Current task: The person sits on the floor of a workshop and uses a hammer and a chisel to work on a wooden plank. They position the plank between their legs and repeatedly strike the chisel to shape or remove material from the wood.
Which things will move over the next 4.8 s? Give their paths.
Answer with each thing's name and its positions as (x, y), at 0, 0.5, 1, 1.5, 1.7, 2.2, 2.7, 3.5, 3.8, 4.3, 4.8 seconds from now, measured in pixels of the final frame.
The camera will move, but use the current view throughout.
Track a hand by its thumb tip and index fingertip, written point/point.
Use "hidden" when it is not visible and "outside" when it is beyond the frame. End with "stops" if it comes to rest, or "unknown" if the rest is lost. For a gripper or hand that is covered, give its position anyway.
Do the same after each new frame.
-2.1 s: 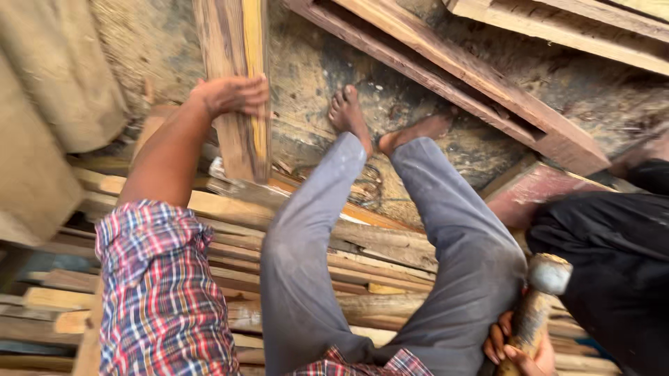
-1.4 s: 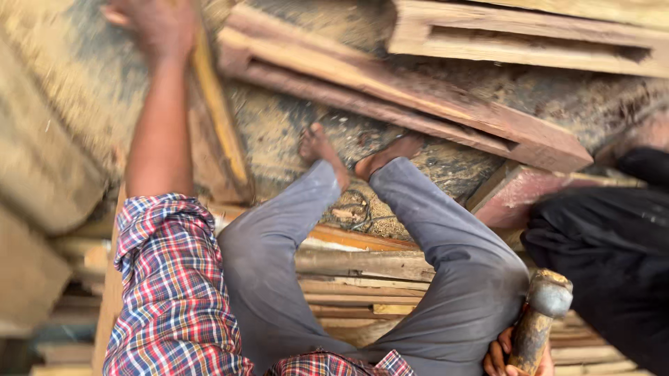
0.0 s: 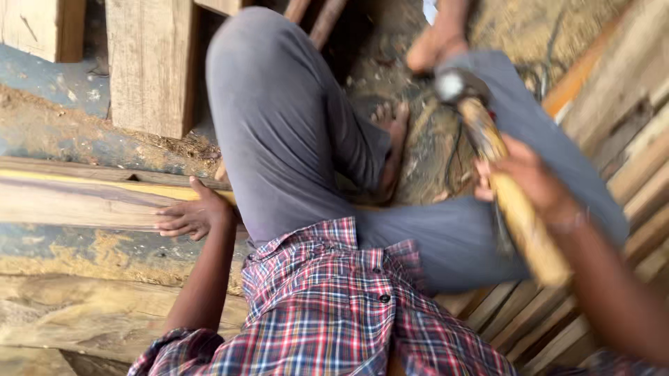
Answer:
wooden-handled hammer: (500, 172) (488, 119) (489, 132) (477, 141) (475, 143) (490, 140) (499, 137) (491, 173) (451, 177) (383, 193) (324, 195)
red-handled chisel: (500, 214) (474, 158) (479, 159) (471, 166) (471, 157) (481, 158) (486, 161) (478, 195) (437, 196) (381, 220) (343, 222)
reddish slotted wooden beam: (314, 21) (314, 21) (314, 21) (314, 21) (314, 21) (314, 21) outside outside outside outside outside
left hand: (195, 176)/(156, 216) (240, 128)/(171, 115) (190, 92)/(109, 37) (190, 33)/outside outside (216, 18)/outside (243, 129)/(226, 111) (179, 136)/(153, 96) (189, 121)/(118, 73) (181, 187)/(111, 170) (195, 249)/(147, 257)
right hand: (487, 163)/(479, 149) (475, 110)/(478, 100) (476, 124)/(478, 108) (460, 131)/(462, 101) (464, 133)/(468, 107) (479, 129)/(483, 104) (490, 121)/(490, 122) (479, 158)/(477, 146) (437, 173)/(427, 132) (375, 204)/(349, 161) (322, 214)/(291, 178)

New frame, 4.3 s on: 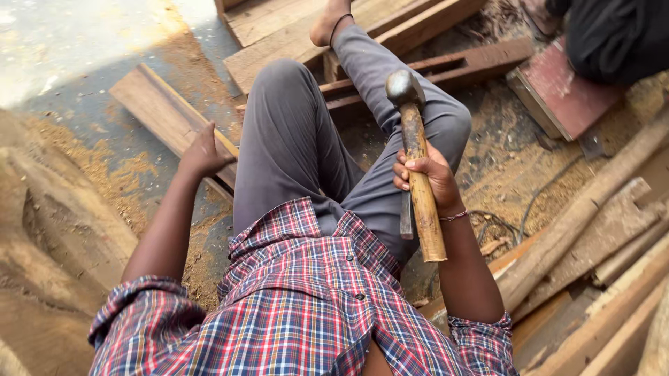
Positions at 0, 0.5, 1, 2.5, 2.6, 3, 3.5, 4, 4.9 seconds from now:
wooden-handled hammer: (417, 165) (372, 137) (364, 104) (386, 80) (389, 66) (444, 71) (428, 104) (426, 108) (450, 110)
red-handled chisel: (405, 193) (378, 179) (369, 164) (372, 107) (384, 103) (347, 103) (324, 90) (321, 82) (321, 83)
left hand: (238, 159)/(210, 119) (204, 208)/(165, 187) (341, 110)/(342, 112) (396, 78)/(379, 83) (411, 72)/(392, 69) (408, 97)/(391, 77) (382, 70)/(361, 64) (368, 56)/(353, 64) (358, 87)/(345, 74)
right hand: (412, 163)/(404, 137) (374, 154)/(363, 130) (366, 142)/(349, 119) (376, 123)/(377, 86) (391, 121)/(396, 83) (461, 111)/(476, 86) (443, 137)/(445, 121) (445, 132)/(444, 119) (446, 137)/(445, 125)

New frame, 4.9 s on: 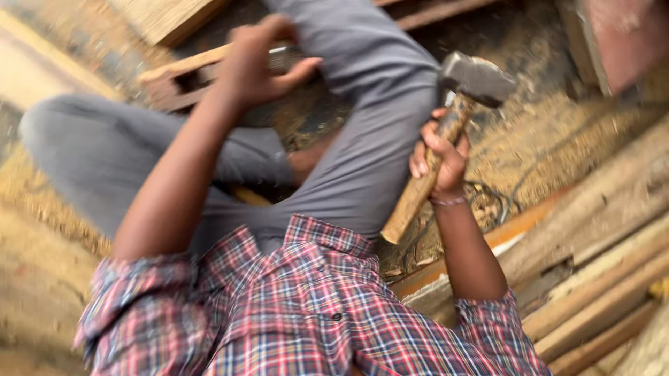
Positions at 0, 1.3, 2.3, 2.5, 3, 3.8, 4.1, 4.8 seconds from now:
wooden-handled hammer: (441, 144) (411, 212) (411, 212) (411, 212) (411, 212) hidden hidden (433, 214)
red-handled chisel: (256, 61) (129, 82) (95, 83) (112, 77) (171, 81) (301, 102) (308, 82) (305, 84)
reddish slotted wooden beam: (324, 44) (369, 22) (346, 59) (361, 72) (393, 97) (357, 90) stops
left hand: (315, 66)/(294, 40) (212, 101)/(192, 60) (169, 84)/(155, 56) (192, 88)/(181, 57) (234, 104)/(228, 65) (373, 102)/(349, 95) (369, 78)/(352, 74) (363, 72)/(348, 75)
right hand: (436, 138)/(439, 114) (408, 9)/outside (381, 48)/(384, 37) (396, 67)/(397, 56) (435, 87)/(436, 69) (409, 195)/(415, 180) (420, 183)/(421, 178) (478, 169)/(465, 164)

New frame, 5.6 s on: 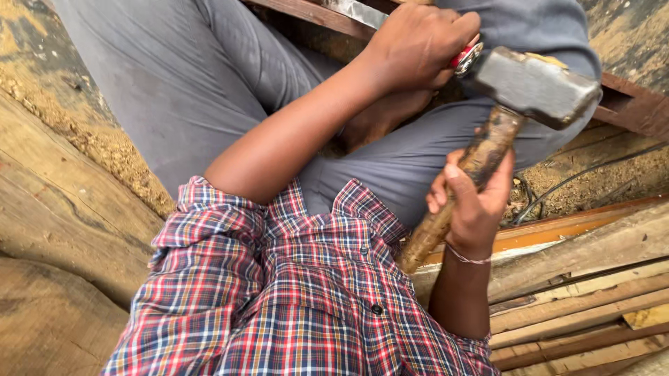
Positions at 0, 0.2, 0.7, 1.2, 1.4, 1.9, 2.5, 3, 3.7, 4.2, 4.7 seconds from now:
wooden-handled hammer: (489, 149) (577, 199) (458, 145) (624, 295) (610, 320) (456, 190) (533, 178) (578, 210) (558, 179) (461, 146) (457, 151)
red-handled chisel: (397, 29) (402, 27) (405, 26) (403, 19) (398, 21) (393, 19) (400, 15) (408, 19) (398, 17) (427, 19) (409, 25)
left hand: (459, 54)/(458, 35) (464, 48)/(457, 33) (454, 45)/(457, 29) (463, 50)/(447, 38) (453, 47)/(444, 40) (452, 45)/(450, 37) (452, 38)/(453, 26) (460, 38)/(462, 24) (451, 41)/(449, 27) (444, 37)/(446, 19) (449, 53)/(443, 26)
right hand: (453, 172)/(489, 135) (540, 194)/(601, 176) (424, 172)/(452, 132) (649, 278)/outside (639, 288)/outside (434, 158)/(474, 124) (497, 148)/(535, 126) (583, 189)/(601, 168) (531, 177)/(557, 145) (445, 148)/(456, 117) (444, 142)/(453, 112)

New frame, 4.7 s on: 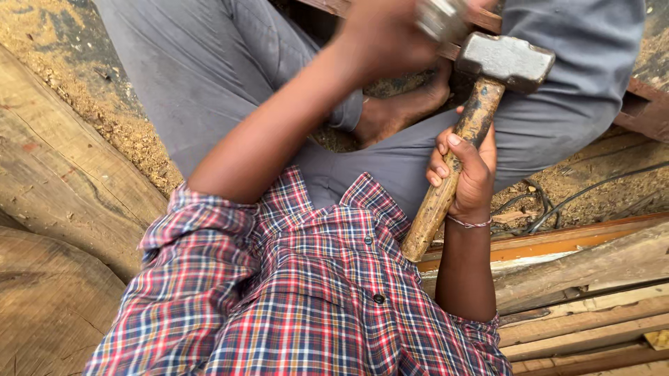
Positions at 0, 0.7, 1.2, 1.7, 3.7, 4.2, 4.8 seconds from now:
wooden-handled hammer: (468, 138) (474, 135) (581, 200) (500, 131) (533, 168) (504, 143) (577, 151)
red-handled chisel: (423, 16) (464, 10) (428, 17) (456, 5) hidden outside outside
left hand: (463, 43)/(457, 16) (478, 29)/(486, 5) (464, 40)/(468, 23) (475, 18)/outside unknown
right hand: (455, 136)/(465, 107) (461, 138)/(469, 110) (589, 174)/(667, 164) (471, 145)/(507, 109) (505, 142)/(535, 121) (481, 152)/(504, 117) (542, 142)/(569, 128)

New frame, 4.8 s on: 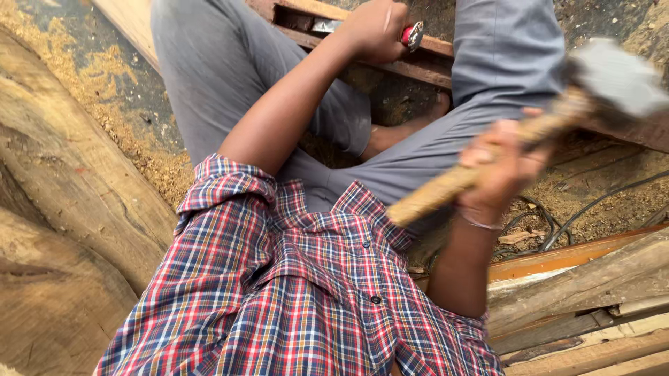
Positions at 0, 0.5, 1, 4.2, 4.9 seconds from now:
wooden-handled hammer: (533, 131) (510, 130) (428, 102) (400, 132) (390, 132)
red-handled chisel: (366, 31) (365, 29) (373, 28) outside outside
reddish slotted wooden beam: (444, 65) (444, 65) (444, 65) (442, 67) (460, 76)
left hand: (404, 40)/(393, 35) (406, 38)/(402, 33) (400, 38)/(400, 29) outside outside
right hand: (501, 125)/(524, 114) (495, 130)/(511, 111) (407, 107)/(422, 88) (395, 107)/(399, 97) (378, 113)/(393, 99)

